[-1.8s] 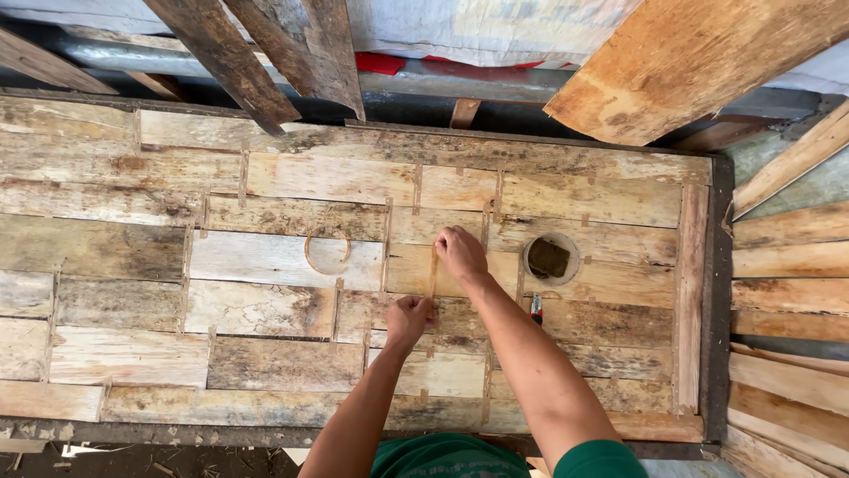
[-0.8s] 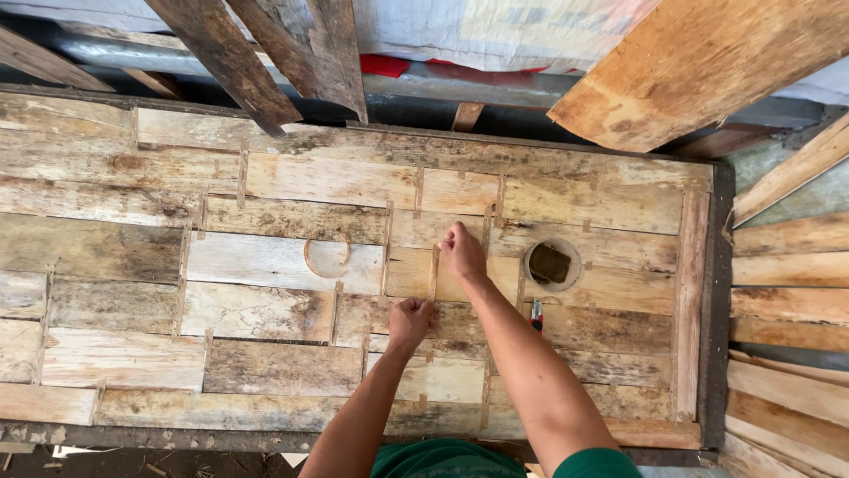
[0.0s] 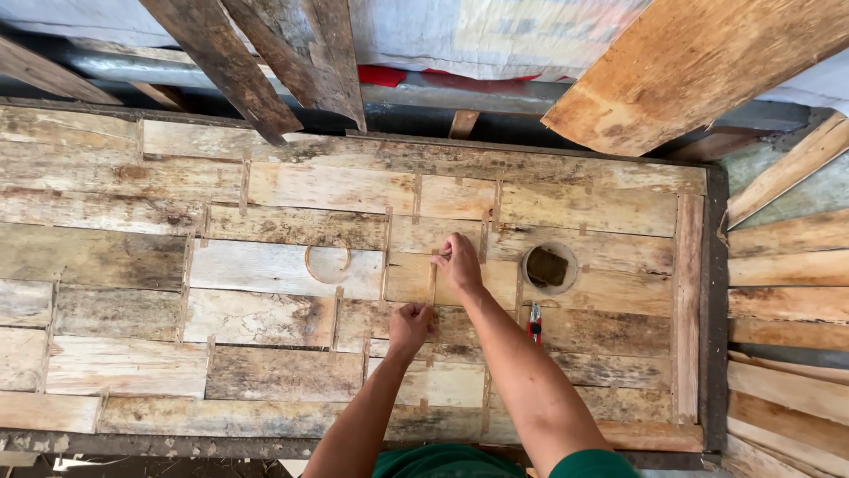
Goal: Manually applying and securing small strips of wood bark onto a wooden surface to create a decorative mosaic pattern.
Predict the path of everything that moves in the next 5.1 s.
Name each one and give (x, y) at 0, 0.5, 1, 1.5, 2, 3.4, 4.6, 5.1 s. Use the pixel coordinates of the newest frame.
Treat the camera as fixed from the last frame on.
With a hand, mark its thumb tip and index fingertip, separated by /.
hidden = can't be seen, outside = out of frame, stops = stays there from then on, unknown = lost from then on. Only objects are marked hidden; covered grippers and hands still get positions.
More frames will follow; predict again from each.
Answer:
clear plastic cup with brown sponge: (549, 268) (549, 268) (549, 268) (549, 268) (549, 268) (547, 270) (371, 316) (364, 317)
thin brown tape strip: (432, 281) (439, 281) (439, 281) (436, 303) (429, 280) (420, 312) (306, 284) (287, 273)
left hand: (429, 306)/(434, 315) (451, 303)/(444, 309) (449, 305)/(442, 306) (449, 323)/(443, 323) (420, 307)/(418, 314) (418, 338)/(416, 334) (296, 308)/(300, 313) (283, 293)/(286, 302)
right hand: (432, 258)/(447, 248) (432, 260)/(448, 250) (430, 261)/(446, 247) (424, 262)/(442, 247) (431, 251)/(449, 249) (521, 285)/(531, 282) (328, 322)/(344, 312) (295, 266)/(302, 257)

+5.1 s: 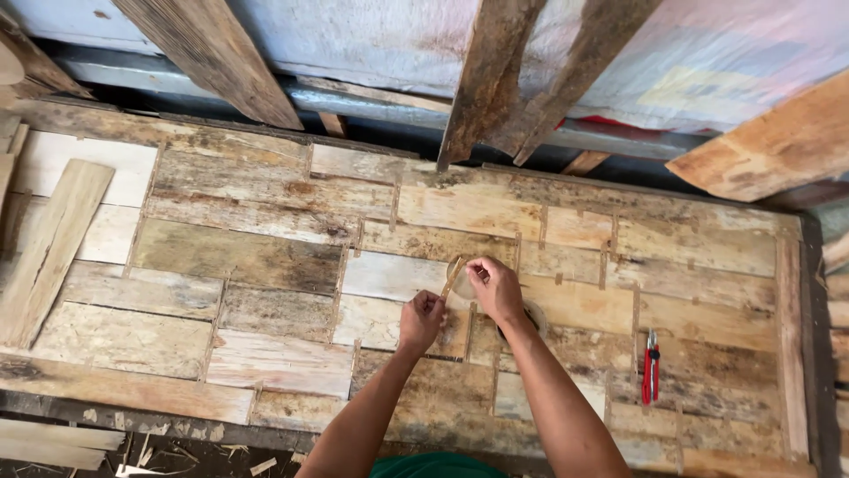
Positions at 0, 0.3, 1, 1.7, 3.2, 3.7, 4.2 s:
thin brown tape strip: (451, 279) (448, 268) (463, 235) (464, 214) (477, 220) (443, 235) (480, 287)
left hand: (443, 297)/(442, 305) (440, 286)/(439, 293) (460, 250)/(460, 259) (464, 224)/(465, 231) (494, 240)/(488, 243) (442, 239)/(441, 245) (473, 291)/(469, 292)
right hand: (466, 272)/(469, 265) (458, 256)/(460, 251) (468, 211)/(472, 211) (466, 193)/(470, 194) (458, 202)/(474, 188) (461, 192)/(476, 189) (517, 261)/(513, 258)

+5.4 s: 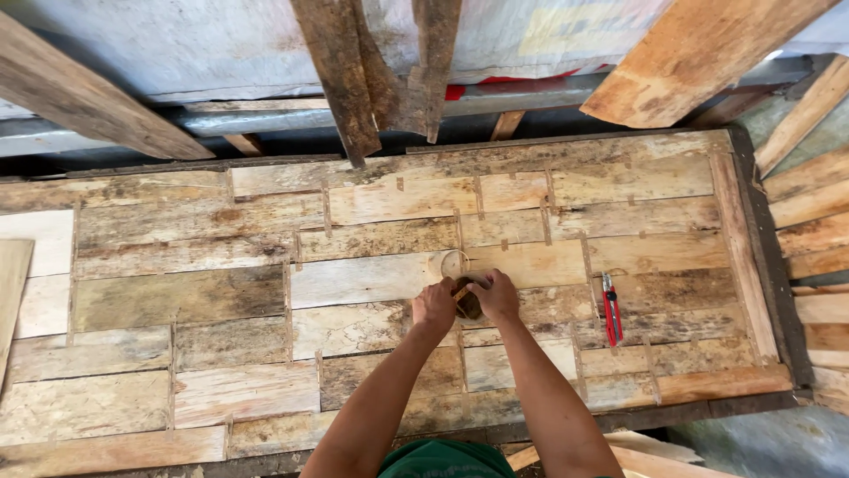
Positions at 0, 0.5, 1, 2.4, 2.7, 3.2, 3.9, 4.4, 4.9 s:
thin brown tape strip: (460, 291) (390, 254) (387, 228) (381, 231) (389, 234) (375, 255) (380, 267) (458, 301) (470, 297)
left hand: (449, 300)/(449, 292) (388, 263)/(390, 269) (382, 236)/(387, 246) (382, 234)/(387, 243) (398, 238)/(399, 245) (376, 261)/(376, 260) (375, 273)/(378, 274) (449, 311)/(446, 303) (456, 302)/(452, 291)
right hand: (467, 287)/(485, 281) (438, 235)/(442, 233) (390, 209)/(395, 208) (377, 228)/(392, 214) (382, 223)/(395, 214) (377, 222)/(396, 214) (393, 255)/(390, 247) (460, 297)/(467, 296) (463, 302)/(485, 285)

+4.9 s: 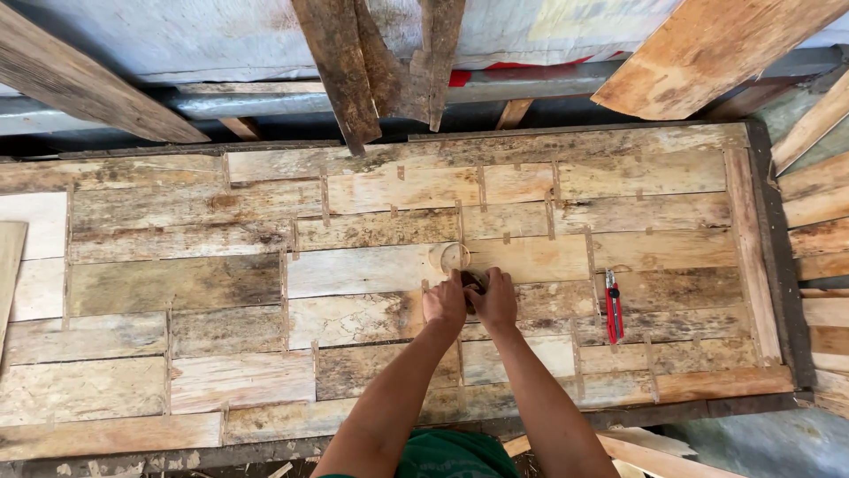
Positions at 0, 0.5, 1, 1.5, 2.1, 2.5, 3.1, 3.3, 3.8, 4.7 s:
thin brown tape strip: (471, 287) (421, 283) (369, 260) (363, 254) (365, 255) (364, 256) (366, 256) (372, 263) (361, 264) (380, 289)
left hand: (457, 291)/(453, 280) (419, 291)/(415, 278) (367, 268)/(369, 277) (364, 262)/(367, 272) (363, 263)/(367, 272) (364, 263)/(367, 272) (366, 260)/(366, 271) (396, 273)/(387, 280) (361, 268)/(359, 275) (379, 290)/(376, 290)
right hand: (464, 291)/(487, 275) (467, 277)/(485, 272) (386, 252)/(388, 247) (362, 246)/(371, 240) (360, 245)/(373, 241) (360, 251)/(374, 240) (360, 257)/(376, 240) (362, 256)/(378, 240) (360, 251)/(376, 237) (383, 288)/(387, 281)

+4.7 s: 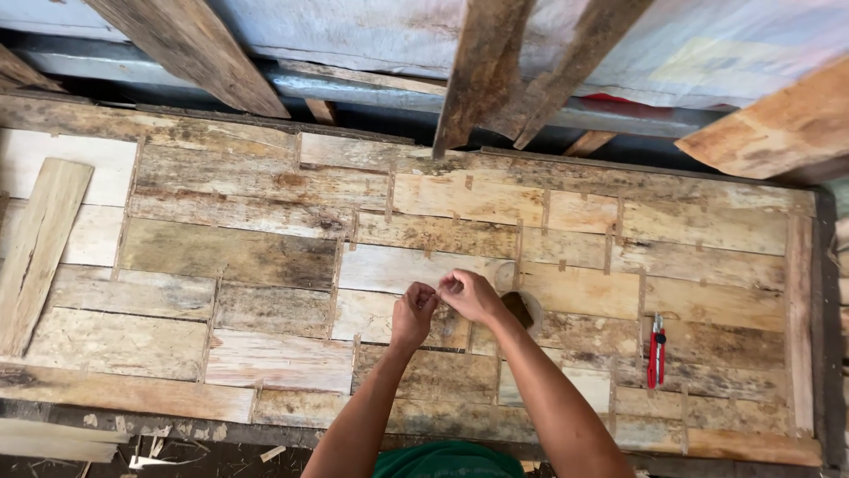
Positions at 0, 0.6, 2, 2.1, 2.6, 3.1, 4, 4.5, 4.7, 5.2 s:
thin brown tape strip: (436, 293) (520, 315) (523, 295) (523, 299) (386, 329) (384, 319) (397, 294) stops
left hand: (437, 295)/(432, 294) (509, 317)/(505, 307) (510, 302)/(511, 291) (515, 303)/(514, 292) (387, 339)/(386, 340) (383, 330)/(380, 332) (398, 298)/(395, 311) stops
right hand: (440, 293)/(444, 287) (528, 316)/(532, 314) (529, 293)/(538, 290) (532, 290)/(539, 287) (535, 315)/(540, 311) (419, 327)/(421, 322) (397, 285)/(410, 282) (394, 286)/(411, 284) (393, 290)/(411, 286) (393, 295)/(412, 284)

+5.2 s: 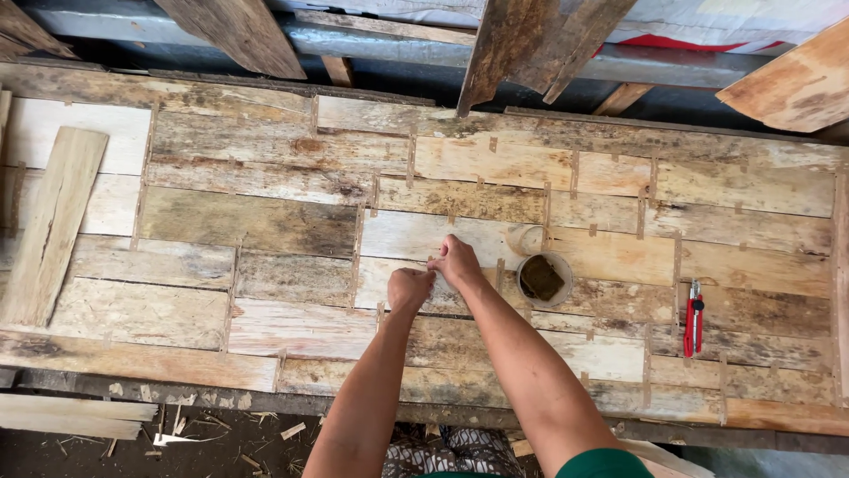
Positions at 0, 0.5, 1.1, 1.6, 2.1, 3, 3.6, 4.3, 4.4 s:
thin brown tape strip: (432, 266) (434, 270) (433, 293) (425, 305) (470, 333) (533, 277) (506, 326) (461, 372) (456, 374)
left hand: (434, 274)/(429, 283) (438, 276)/(433, 279) (439, 294)/(436, 300) (429, 315)/(427, 308) (465, 341)/(465, 333) (442, 339)/(441, 334) (427, 378)/(428, 361) (425, 387)/(429, 364) (426, 388)/(430, 363)
right hand: (426, 266)/(445, 254) (426, 267)/(444, 255) (423, 261)/(444, 253) (438, 269)/(437, 269) (472, 338)/(475, 332) (533, 275)/(538, 275) (505, 321)/(508, 321) (460, 374)/(467, 374) (456, 375)/(462, 374)

